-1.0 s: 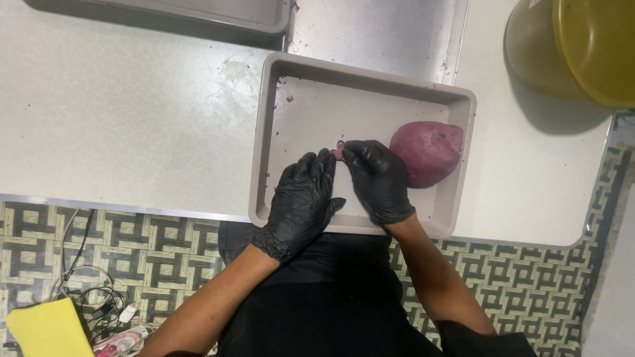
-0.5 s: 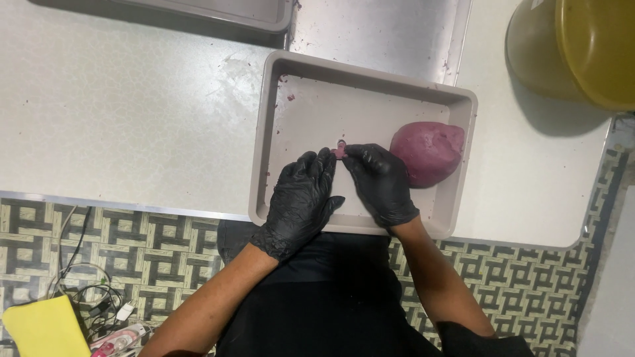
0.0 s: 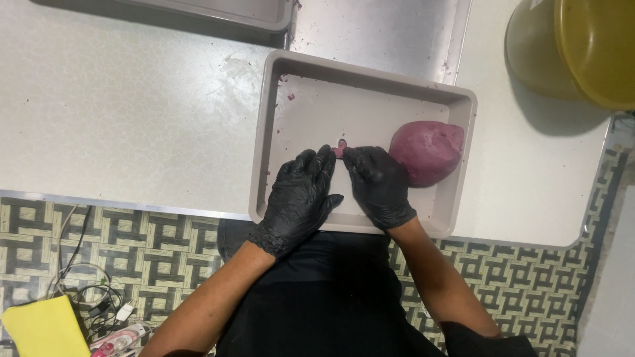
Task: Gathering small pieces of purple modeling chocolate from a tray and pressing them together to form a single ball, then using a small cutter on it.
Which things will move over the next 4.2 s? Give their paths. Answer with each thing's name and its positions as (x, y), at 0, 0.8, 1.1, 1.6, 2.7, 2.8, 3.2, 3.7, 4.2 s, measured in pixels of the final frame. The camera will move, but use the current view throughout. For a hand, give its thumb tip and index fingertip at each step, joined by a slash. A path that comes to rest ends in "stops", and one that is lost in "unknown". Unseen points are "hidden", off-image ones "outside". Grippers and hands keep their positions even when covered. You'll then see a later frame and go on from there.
left hand: (342, 197)/(334, 156) (341, 196)/(329, 151) (341, 196)/(329, 150) (336, 189)/(329, 148) (330, 167)/(331, 158) (329, 169)/(326, 162) (339, 166)/(336, 159) stops
right hand: (345, 160)/(347, 151) (347, 174)/(340, 156) (343, 177)/(336, 159) (352, 169)/(349, 150) (351, 185)/(343, 157) (356, 186)/(338, 157) (392, 161)/(397, 146) (445, 161)/(459, 143) (449, 158)/(461, 149)

